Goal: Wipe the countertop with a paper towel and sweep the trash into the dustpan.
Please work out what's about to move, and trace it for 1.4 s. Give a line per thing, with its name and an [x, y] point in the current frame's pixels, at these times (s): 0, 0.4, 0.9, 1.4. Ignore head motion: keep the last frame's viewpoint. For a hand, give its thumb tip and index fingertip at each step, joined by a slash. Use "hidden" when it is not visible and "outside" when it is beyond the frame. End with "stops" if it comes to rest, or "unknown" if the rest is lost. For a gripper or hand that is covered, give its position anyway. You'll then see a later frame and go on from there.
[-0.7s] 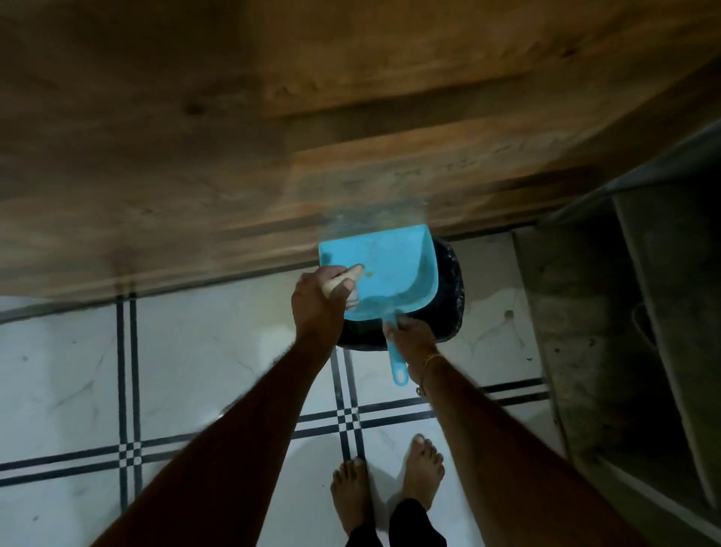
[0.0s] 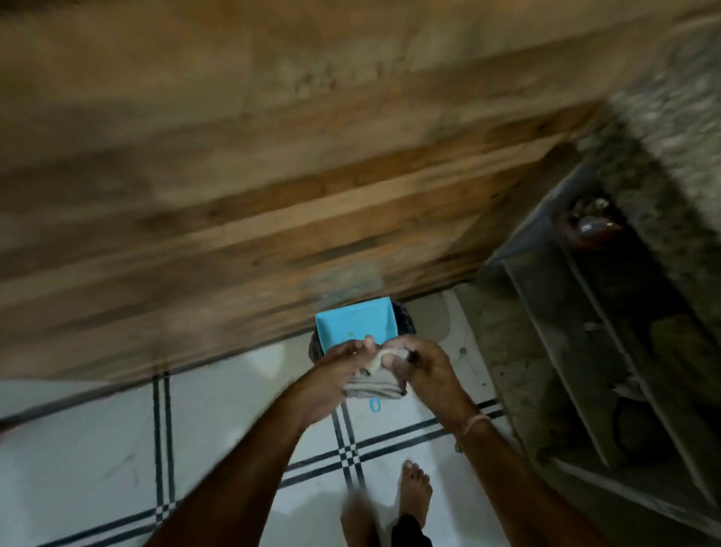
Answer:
folded white towel with dark stripes: [376, 376] [685, 454] outside outside
left hand: [373, 344]/[384, 354] [694, 378]/[677, 393] outside outside
right hand: [388, 356]/[385, 354] outside/[711, 377] unknown

